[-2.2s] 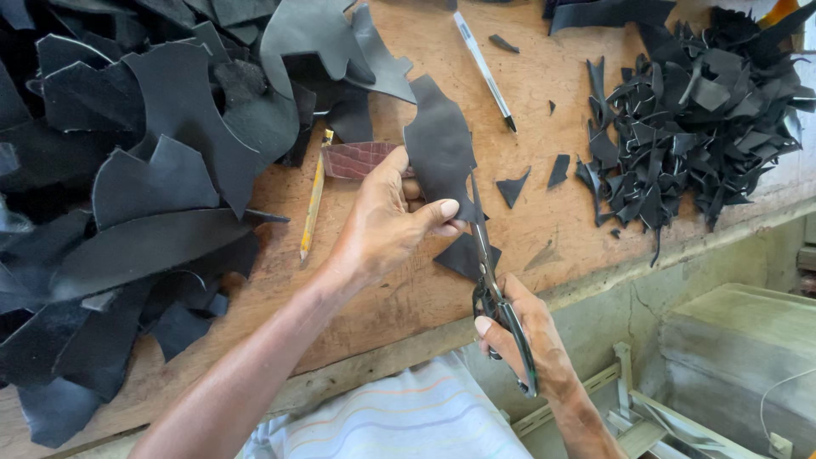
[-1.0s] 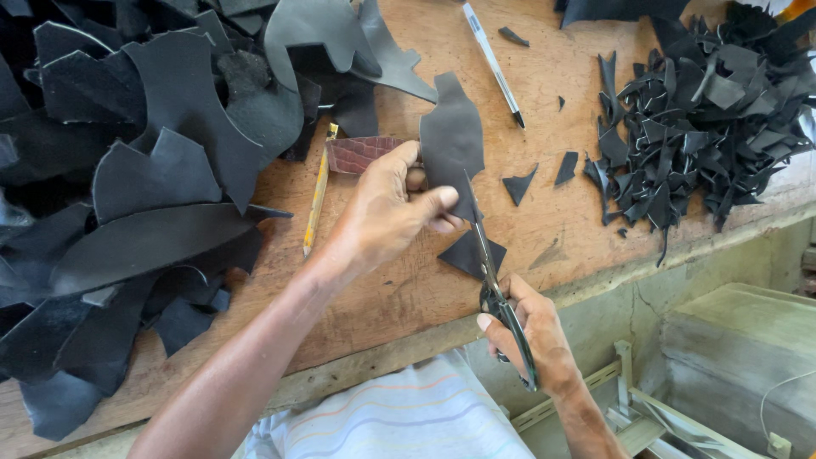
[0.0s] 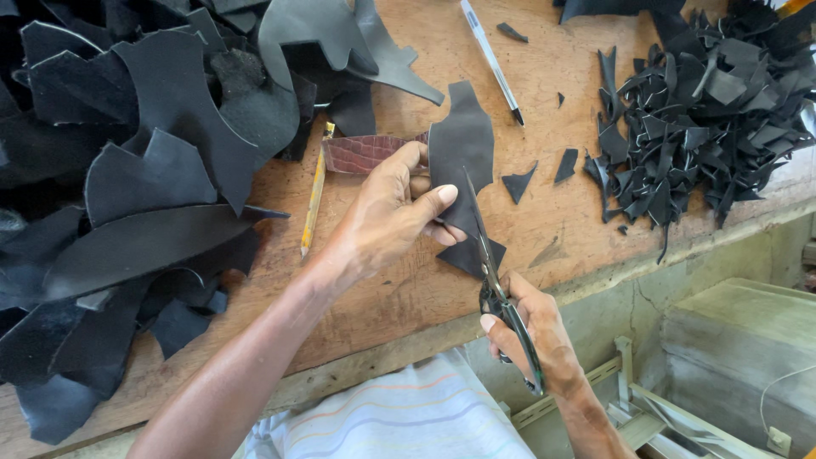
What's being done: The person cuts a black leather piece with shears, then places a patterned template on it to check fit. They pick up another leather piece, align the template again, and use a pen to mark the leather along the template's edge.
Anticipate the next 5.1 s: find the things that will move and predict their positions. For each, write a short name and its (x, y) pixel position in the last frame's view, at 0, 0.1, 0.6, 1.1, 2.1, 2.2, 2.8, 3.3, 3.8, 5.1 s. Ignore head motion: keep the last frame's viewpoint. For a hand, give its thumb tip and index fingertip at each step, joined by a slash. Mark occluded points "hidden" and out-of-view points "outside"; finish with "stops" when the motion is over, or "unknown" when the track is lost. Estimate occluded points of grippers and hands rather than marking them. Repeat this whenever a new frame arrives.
long black leather piece: (462, 153) (461, 146) (473, 166) (471, 166) (460, 163) (459, 163) (458, 162) (456, 171) (463, 179) (455, 202)
left hand: (453, 189)/(457, 161) (452, 188)/(456, 160) (465, 205)/(468, 178) (465, 203)/(469, 180) (460, 204)/(474, 203) (460, 202)/(472, 204) (457, 203)/(470, 203) (458, 193)/(465, 184) (463, 202)/(471, 201) (449, 180)/(461, 170)
right hand: (483, 319)/(490, 310) (480, 319)/(489, 309) (482, 319)/(484, 291) (488, 319)/(475, 248) (475, 308)/(470, 238) (474, 306)/(468, 241) (477, 305)/(470, 250) (476, 317)/(479, 307) (476, 308)/(475, 283) (479, 323)/(489, 317)

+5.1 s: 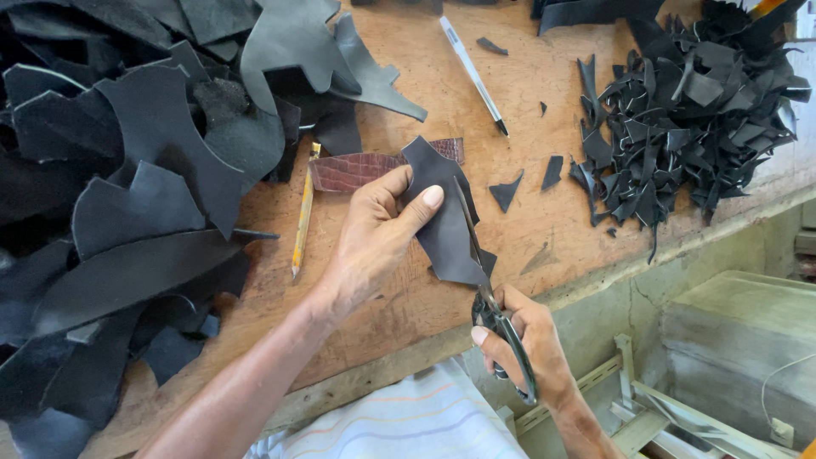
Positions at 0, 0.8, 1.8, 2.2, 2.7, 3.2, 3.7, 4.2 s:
black-handled metal shears: (486, 293) (490, 284) (504, 292) (498, 299) (531, 189) (533, 170) stops
long black leather piece: (445, 213) (451, 225) (414, 270) (396, 282) (418, 244) (376, 267) (373, 287) (368, 292)
small four-sided black leather piece: (485, 264) (485, 264) (485, 264) (485, 264) (485, 264) (485, 264) (449, 290) (441, 288)
left hand: (438, 192)/(450, 181) (450, 202)/(460, 206) (448, 246)/(462, 238) (436, 273)/(448, 262) (421, 232)/(419, 211) (361, 292)/(358, 245) (356, 317)/(369, 269) (339, 322)/(336, 279)
right hand: (475, 331)/(485, 325) (472, 309)/(470, 287) (506, 344)/(500, 317) (501, 344)/(511, 324) (518, 242)/(553, 229) (451, 301)/(463, 235) (433, 318)/(429, 267) (452, 298)/(465, 246)

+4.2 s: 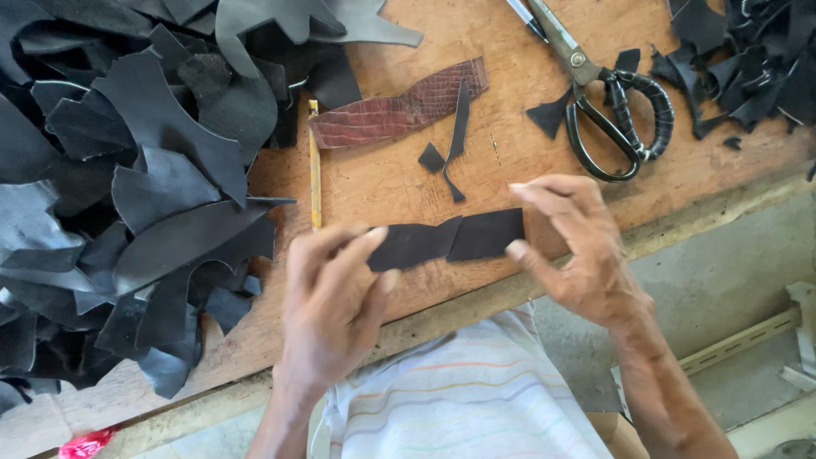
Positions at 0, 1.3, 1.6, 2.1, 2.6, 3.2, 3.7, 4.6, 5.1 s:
long black leather piece: (411, 244) (411, 244) (411, 244) (401, 246) (398, 254) (379, 249) stops
small four-sided black leather piece: (487, 235) (487, 235) (477, 242) (492, 241) (490, 238) (492, 248) (508, 269) (501, 228) (501, 228)
left hand: (386, 279)/(371, 238) (305, 273)/(299, 256) (345, 271)/(334, 258) (452, 305)/(457, 257) (443, 312)/(452, 268) (456, 280)/(451, 238) (497, 272)/(496, 254) (482, 220)/(466, 192) (485, 221)/(470, 196)
right hand: (511, 247)/(518, 188) (508, 241)/(513, 195) (468, 254)/(465, 209) (494, 277)/(489, 219) (522, 264)/(527, 183) (519, 257)/(534, 225) (528, 276)/(532, 216) (542, 252)/(529, 206) (544, 249)/(530, 200)

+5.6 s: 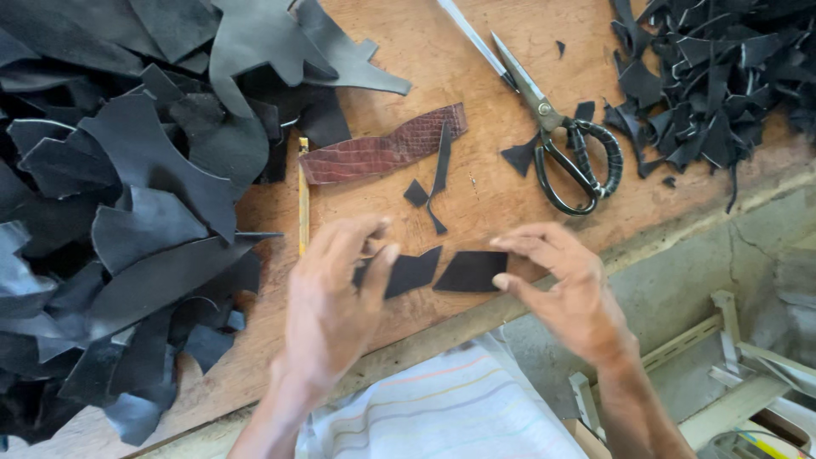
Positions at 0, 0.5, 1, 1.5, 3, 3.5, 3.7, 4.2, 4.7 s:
long black leather piece: (402, 273) (398, 276) (381, 273) (382, 274) (377, 283) (371, 272) (369, 270) (368, 275) (368, 278)
left hand: (398, 246)/(389, 217) (388, 314)/(385, 262) (382, 329)/(421, 273) (403, 340)/(434, 279) (426, 351)/(448, 289) (452, 324)/(443, 275) (437, 324)/(440, 277) (437, 325)/(441, 280) (427, 331)/(441, 282)
right hand: (496, 285)/(498, 240) (456, 300)/(458, 224) (457, 298)/(457, 219) (459, 295)/(457, 218) (466, 291)/(455, 254) (554, 203)/(542, 211) (546, 213)/(533, 213) (509, 259)/(503, 249) (462, 306)/(447, 265)

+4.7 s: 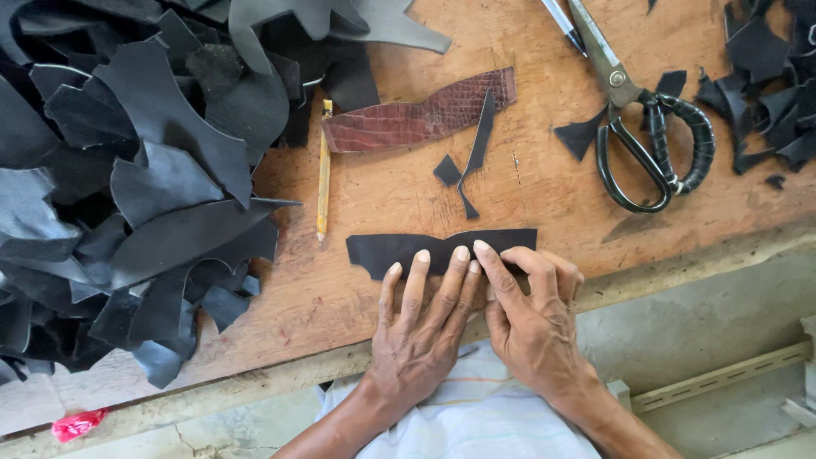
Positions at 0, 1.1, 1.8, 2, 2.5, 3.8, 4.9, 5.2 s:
long black leather piece: (399, 252) (408, 248) (400, 250) (383, 254) (399, 263) (404, 278) (417, 276) (417, 277)
small four-sided black leather piece: (501, 246) (507, 246) (491, 239) (484, 233) (509, 263) (520, 274) (529, 269) (528, 269)
reddish-brown croc-patterned template: (421, 120) (464, 181) (472, 248) (467, 255) (450, 253) (455, 261) stops
left hand: (453, 314)/(472, 267) (468, 311)/(480, 262) (450, 325)/(471, 270) (458, 327)/(469, 277) (462, 323)/(449, 276) (466, 337)/(455, 289) (475, 336)/(464, 284) (470, 334)/(464, 286)
right hand: (492, 294)/(480, 249) (542, 185)/(536, 160) (502, 286)/(493, 227) (505, 279)/(498, 214) (491, 277)/(481, 203) (494, 283)/(484, 210) (503, 279)/(495, 208) (506, 281)/(498, 210)

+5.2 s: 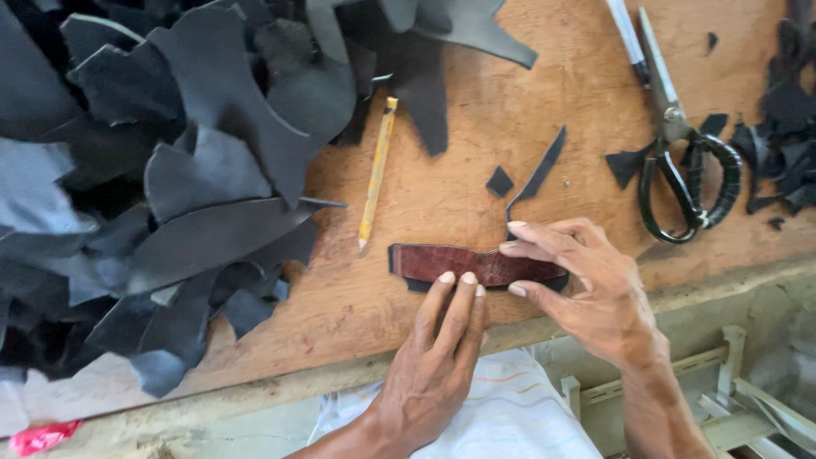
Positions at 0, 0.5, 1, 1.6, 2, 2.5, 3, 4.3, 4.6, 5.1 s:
long black leather piece: (425, 279) (415, 282) (409, 285) (389, 287) (378, 290) (382, 290) (382, 293) (432, 236) (463, 223) (465, 161)
small four-sided black leather piece: (538, 280) (529, 286) (528, 287) (508, 289) (494, 293) (498, 295) (499, 296) (496, 286) (485, 297) (459, 261)
reddish-brown croc-patterned template: (479, 266) (474, 270) (469, 270) (452, 273) (446, 275) (449, 274) (451, 277) (488, 187) stops
left hand: (474, 340)/(474, 292) (464, 345)/(468, 296) (451, 354)/(469, 308) (474, 338)/(473, 284) (465, 342)/(471, 291) (464, 342)/(475, 293) (467, 342)/(478, 293) (420, 303)/(417, 289) (451, 322)/(444, 275) (445, 232)/(447, 204)
right hand: (516, 290)/(519, 221) (507, 293)/(513, 227) (504, 293)/(507, 222) (537, 303)/(561, 245) (525, 298)/(544, 256) (527, 294)/(545, 257) (529, 293)/(544, 256) (489, 269)/(503, 257) (488, 285)/(503, 276) (470, 235)/(486, 228)

